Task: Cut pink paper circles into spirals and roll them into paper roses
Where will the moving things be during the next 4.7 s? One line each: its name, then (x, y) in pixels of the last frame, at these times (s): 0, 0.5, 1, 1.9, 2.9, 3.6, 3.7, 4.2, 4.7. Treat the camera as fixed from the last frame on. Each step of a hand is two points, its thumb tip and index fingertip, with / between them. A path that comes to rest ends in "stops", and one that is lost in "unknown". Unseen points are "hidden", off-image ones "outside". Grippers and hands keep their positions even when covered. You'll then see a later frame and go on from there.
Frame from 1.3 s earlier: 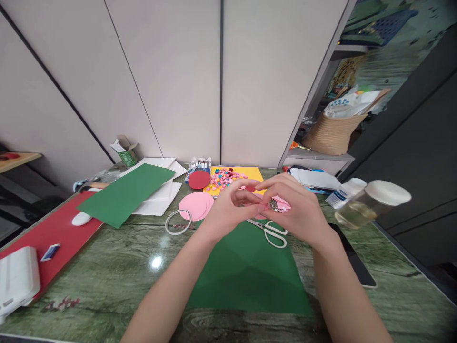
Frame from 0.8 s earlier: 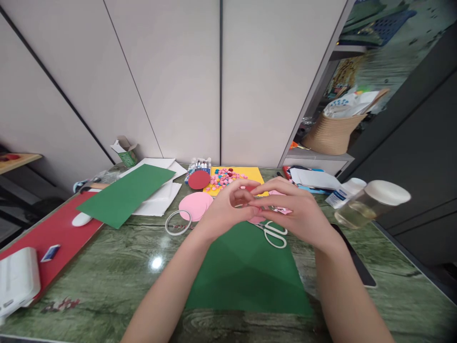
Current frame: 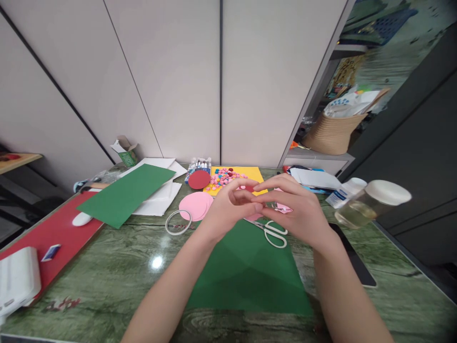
pink paper spiral rose: (256, 210) (264, 200) (257, 207) (257, 208) (260, 206) (264, 206) (264, 206) (256, 195) (263, 203)
right hand: (258, 205)/(253, 202) (261, 198)/(262, 198) (260, 206)/(251, 199) (261, 207)/(256, 201) (261, 205)/(257, 201) (261, 204)/(264, 206) (260, 203)/(264, 207) (263, 210)/(253, 202) (260, 202)/(262, 202)

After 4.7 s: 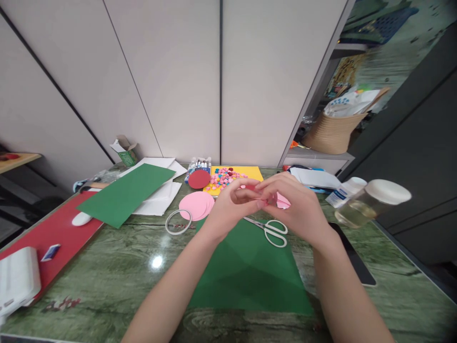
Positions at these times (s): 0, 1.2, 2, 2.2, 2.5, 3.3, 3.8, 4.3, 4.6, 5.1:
pink paper spiral rose: (263, 202) (265, 198) (263, 202) (264, 201) (261, 205) (260, 204) (259, 205) (261, 203) (258, 214) (260, 202)
left hand: (266, 204)/(261, 186) (263, 203)/(255, 182) (263, 203)/(256, 181) (264, 203)/(256, 182) (260, 205)/(255, 181) (260, 201)/(254, 180) (258, 201)/(256, 180) (261, 200)/(251, 178) (258, 212)/(256, 183) (264, 202)/(254, 183)
right hand: (260, 202)/(262, 202) (260, 202)/(254, 197) (262, 201)/(254, 195) (261, 201)/(257, 198) (261, 204)/(255, 195) (259, 206)/(255, 197) (259, 204)/(251, 198) (261, 203)/(255, 195) (260, 211)/(251, 207) (260, 201)/(262, 200)

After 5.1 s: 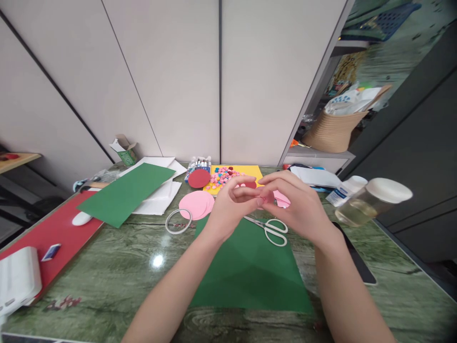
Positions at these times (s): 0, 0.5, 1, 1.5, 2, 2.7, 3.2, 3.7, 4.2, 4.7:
pink paper spiral rose: (261, 201) (263, 213) (266, 202) (260, 206) (261, 201) (265, 199) (260, 193) (258, 194) (254, 195) (254, 203)
left hand: (265, 201)/(255, 182) (266, 215)/(264, 189) (266, 204)/(257, 184) (261, 205)/(257, 183) (261, 202)/(256, 181) (264, 202)/(258, 183) (259, 196)/(252, 179) (258, 195)/(250, 179) (256, 196)/(251, 179) (257, 199)/(253, 182)
right hand: (261, 200)/(262, 199) (262, 215)/(257, 216) (261, 203)/(264, 204) (262, 206)/(257, 204) (261, 202)/(257, 199) (263, 199)/(264, 200) (267, 197)/(264, 193) (264, 198)/(258, 189) (262, 200)/(260, 193) (262, 202)/(250, 193)

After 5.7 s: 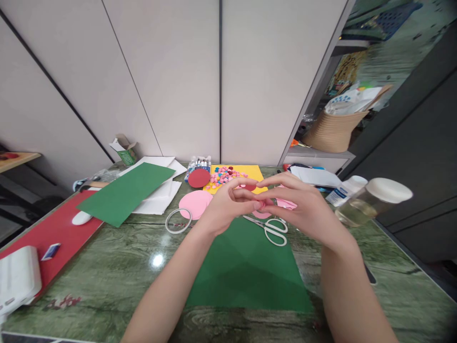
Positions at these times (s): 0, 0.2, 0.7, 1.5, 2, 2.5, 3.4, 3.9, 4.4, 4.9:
right hand: (265, 207)/(256, 202) (262, 211)/(251, 208) (260, 202)/(261, 201) (262, 200)/(258, 199) (260, 210)/(253, 209) (261, 204)/(265, 208) (261, 200)/(258, 199) (261, 202)/(254, 195) (260, 200)/(255, 196) (260, 204)/(251, 197)

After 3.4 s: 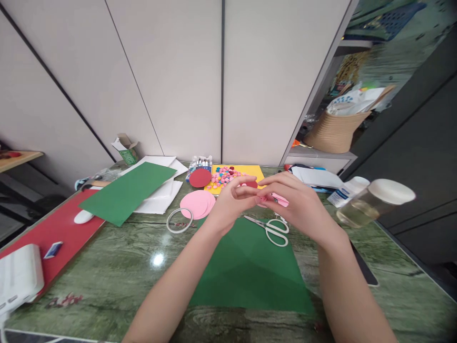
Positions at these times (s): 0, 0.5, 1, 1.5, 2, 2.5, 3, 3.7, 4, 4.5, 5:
pink paper spiral rose: (261, 200) (261, 201) (261, 201) (260, 205) (261, 197) (259, 207) (262, 199) (261, 208) (262, 201) (264, 194) (261, 191)
left hand: (263, 198)/(256, 180) (263, 200)/(255, 180) (263, 200)/(256, 180) (258, 201)/(255, 181) (261, 194)/(254, 180) (261, 206)/(258, 187) (263, 195)/(255, 181) (263, 207)/(260, 189) (265, 200)/(258, 185) (260, 195)/(252, 182) (263, 196)/(251, 179)
right hand: (263, 200)/(260, 199) (263, 203)/(256, 195) (262, 200)/(257, 197) (262, 204)/(253, 198) (262, 198)/(254, 193) (263, 207)/(254, 202) (263, 198)/(258, 194) (262, 209)/(255, 209) (265, 201)/(261, 200) (264, 199)/(260, 192) (267, 195)/(261, 191)

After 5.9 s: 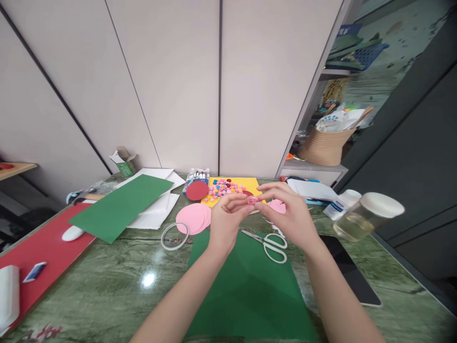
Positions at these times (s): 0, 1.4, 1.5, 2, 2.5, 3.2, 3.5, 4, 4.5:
pink paper spiral rose: (253, 202) (256, 206) (257, 206) (257, 205) (255, 203) (257, 204) stops
left hand: (255, 207)/(245, 197) (253, 211)/(255, 206) (254, 211)/(257, 207) (255, 211)/(259, 206) (254, 208)/(256, 205) (256, 213)/(260, 204) (258, 217)/(262, 211) (253, 212)/(260, 211) (255, 216)/(261, 210)
right hand: (258, 204)/(256, 203) (262, 208)/(257, 204) (262, 208)/(257, 205) (261, 209)/(259, 206) (263, 208)/(257, 202) (267, 211)/(262, 205) (267, 214)/(263, 209) (265, 211)/(258, 206) (269, 215)/(264, 210)

